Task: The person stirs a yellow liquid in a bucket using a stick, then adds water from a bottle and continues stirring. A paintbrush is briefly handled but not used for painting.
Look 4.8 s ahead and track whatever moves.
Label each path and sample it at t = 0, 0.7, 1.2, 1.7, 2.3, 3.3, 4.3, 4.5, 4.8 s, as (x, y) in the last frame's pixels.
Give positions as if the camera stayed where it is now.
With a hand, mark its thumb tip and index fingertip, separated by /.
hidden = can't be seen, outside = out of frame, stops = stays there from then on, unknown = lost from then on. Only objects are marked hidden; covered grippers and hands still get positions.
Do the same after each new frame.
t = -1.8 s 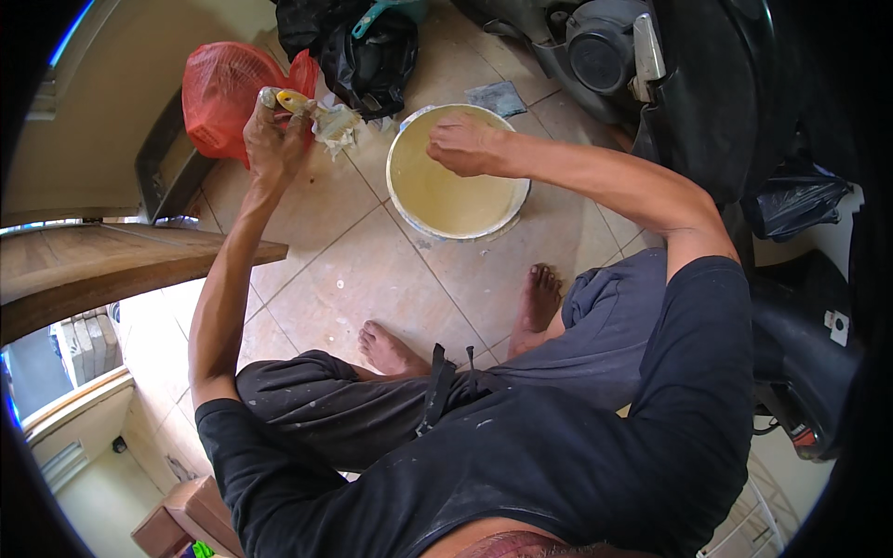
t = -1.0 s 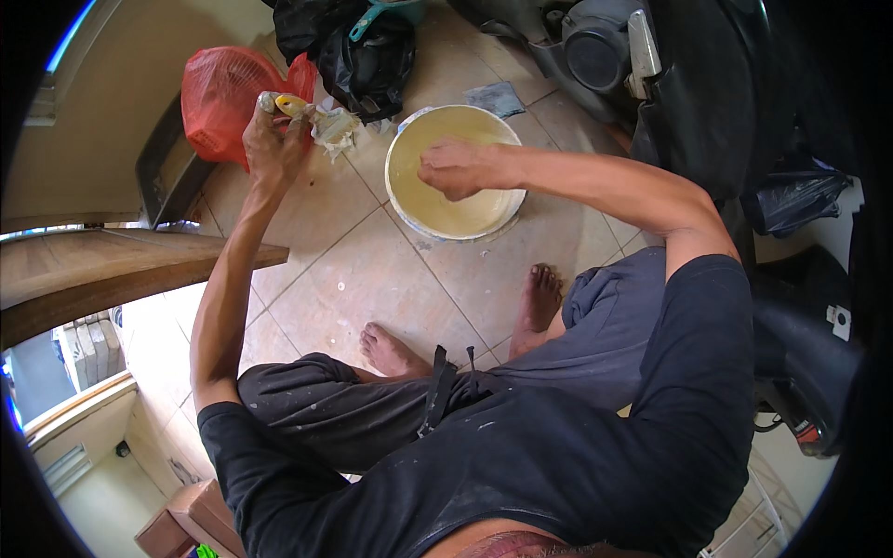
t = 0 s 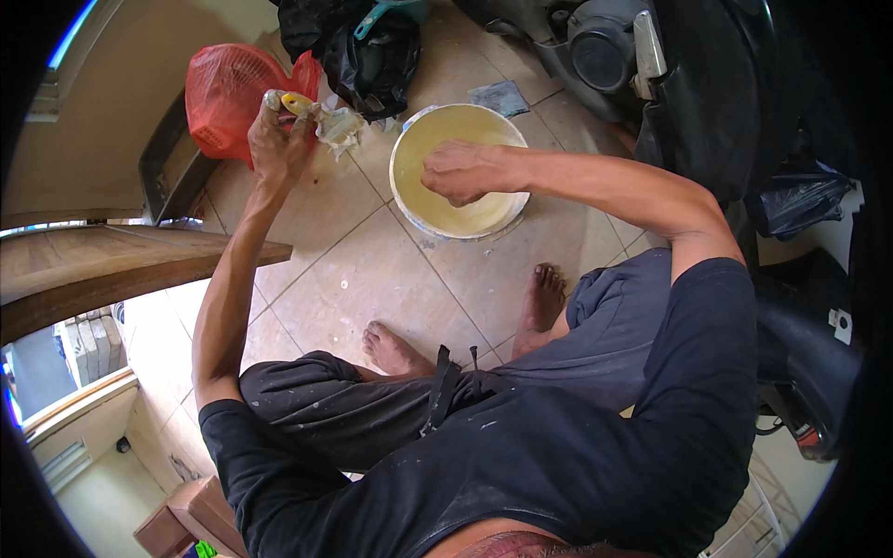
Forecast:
thin stirring stick: hidden hidden hidden (442, 159) hidden hidden (457, 185) (456, 188) (456, 193)
left hand: (313, 106)/(301, 100) (315, 105)/(302, 98) (318, 104)/(302, 98) (327, 95)/(311, 90) (293, 112)/(284, 105) (293, 108)/(284, 103) (309, 94)/(291, 94) (307, 89)/(290, 90) (310, 97)/(291, 93)
right hand: (455, 189)/(458, 181) (461, 161)/(465, 156) (461, 161)/(464, 159) (457, 158)/(458, 156) (442, 168)/(443, 161) (448, 188)/(448, 178) (471, 170)/(475, 168) (473, 163)/(477, 160) (472, 178)/(472, 174)

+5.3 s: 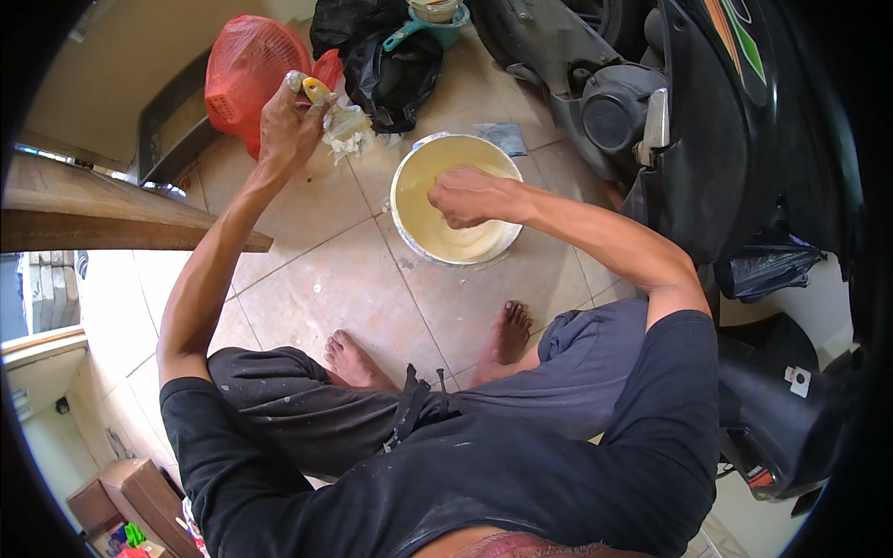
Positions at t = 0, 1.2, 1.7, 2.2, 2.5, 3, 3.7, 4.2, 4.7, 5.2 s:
right hand: (465, 210)/(469, 207) (474, 200)/(477, 194) (470, 191)/(475, 188) (451, 184)/(459, 181) (475, 206)/(480, 203) (475, 187)/(476, 183) (469, 206)/(477, 202) (465, 210)/(470, 205) (465, 207)/(472, 205) (469, 203)/(470, 201)

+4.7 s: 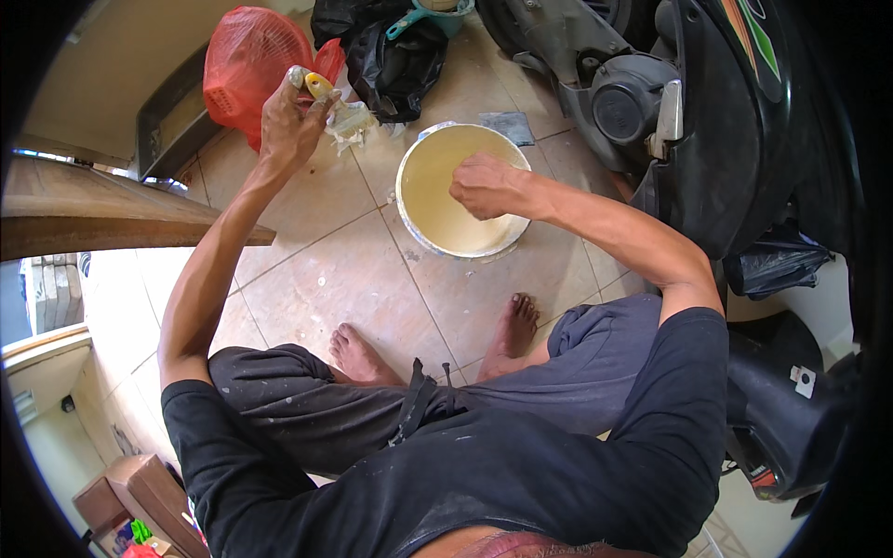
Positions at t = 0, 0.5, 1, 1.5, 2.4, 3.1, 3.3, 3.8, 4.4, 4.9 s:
right hand: (471, 198)/(478, 196) (475, 195)/(475, 192) (470, 201)/(474, 199) (476, 192)/(478, 189) (459, 185)/(460, 182) (469, 181)/(475, 179) (473, 204)/(477, 201) (478, 196)/(482, 197) (475, 204)/(479, 201) (471, 203)/(476, 198)

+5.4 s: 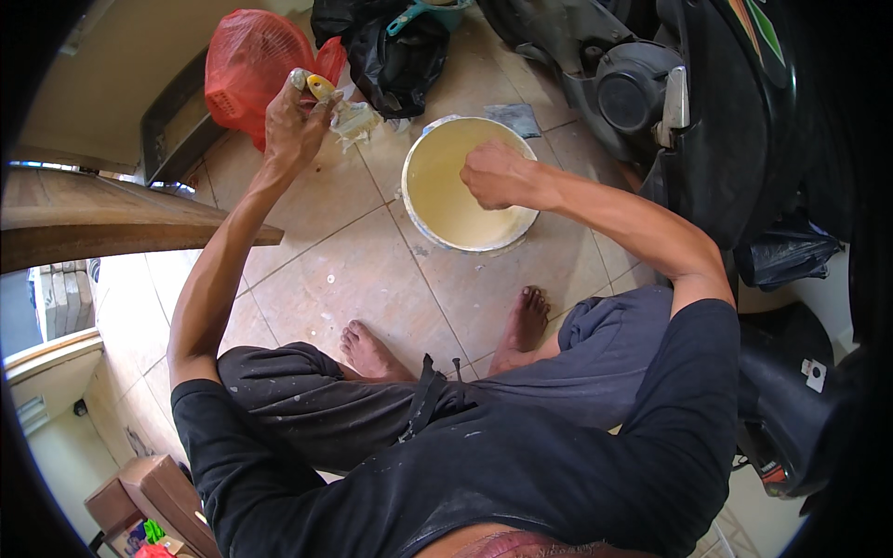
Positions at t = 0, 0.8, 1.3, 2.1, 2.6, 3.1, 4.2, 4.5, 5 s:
right hand: (482, 188)/(488, 185) (466, 178)/(472, 175) (457, 191)/(457, 184) (476, 173)/(481, 169) (473, 178)/(473, 171) (459, 179)/(457, 174) (463, 177)/(468, 177) (461, 192)/(464, 192) (465, 193)/(473, 188)

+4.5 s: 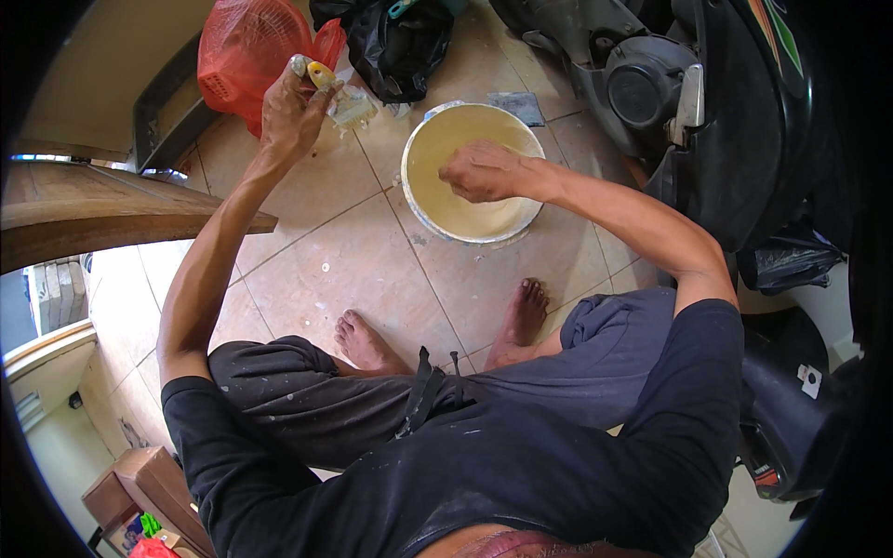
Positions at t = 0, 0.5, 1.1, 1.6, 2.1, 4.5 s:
left hand: (337, 82)/(321, 75) (335, 82)/(319, 75) (339, 80)/(323, 74) (337, 83)/(321, 75) (326, 84)/(315, 74) (319, 84)/(311, 75)
right hand: (460, 182)/(464, 181) (465, 183)/(473, 178) (459, 165)/(464, 162) (464, 158)/(461, 152) (454, 166)/(458, 158) (463, 197)/(463, 189)

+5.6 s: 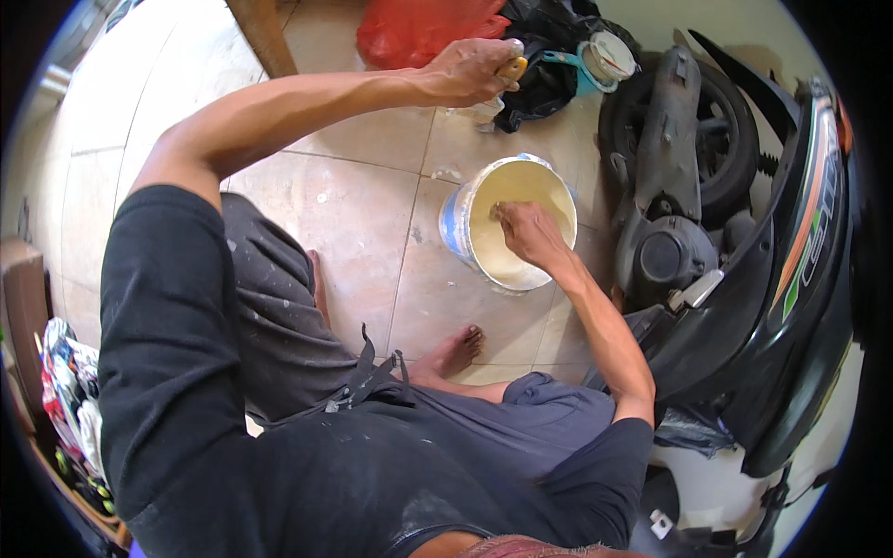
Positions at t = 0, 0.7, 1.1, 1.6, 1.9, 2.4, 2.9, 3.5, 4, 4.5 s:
left hand: (519, 79)/(508, 63) (508, 72)/(506, 59) (506, 74)/(504, 59) (507, 77)/(502, 60) (501, 75)/(493, 58) (501, 75)/(493, 58) (500, 75)/(496, 58) (507, 78)/(501, 60) stops
right hand: (510, 221)/(508, 219) (511, 214)/(516, 207) (509, 226)/(514, 223) (513, 210)/(516, 207) (504, 242)/(503, 234) (508, 243)/(508, 237) (504, 241)/(506, 234) (502, 226)/(502, 224) (498, 225)/(502, 224) (509, 223)/(511, 224)

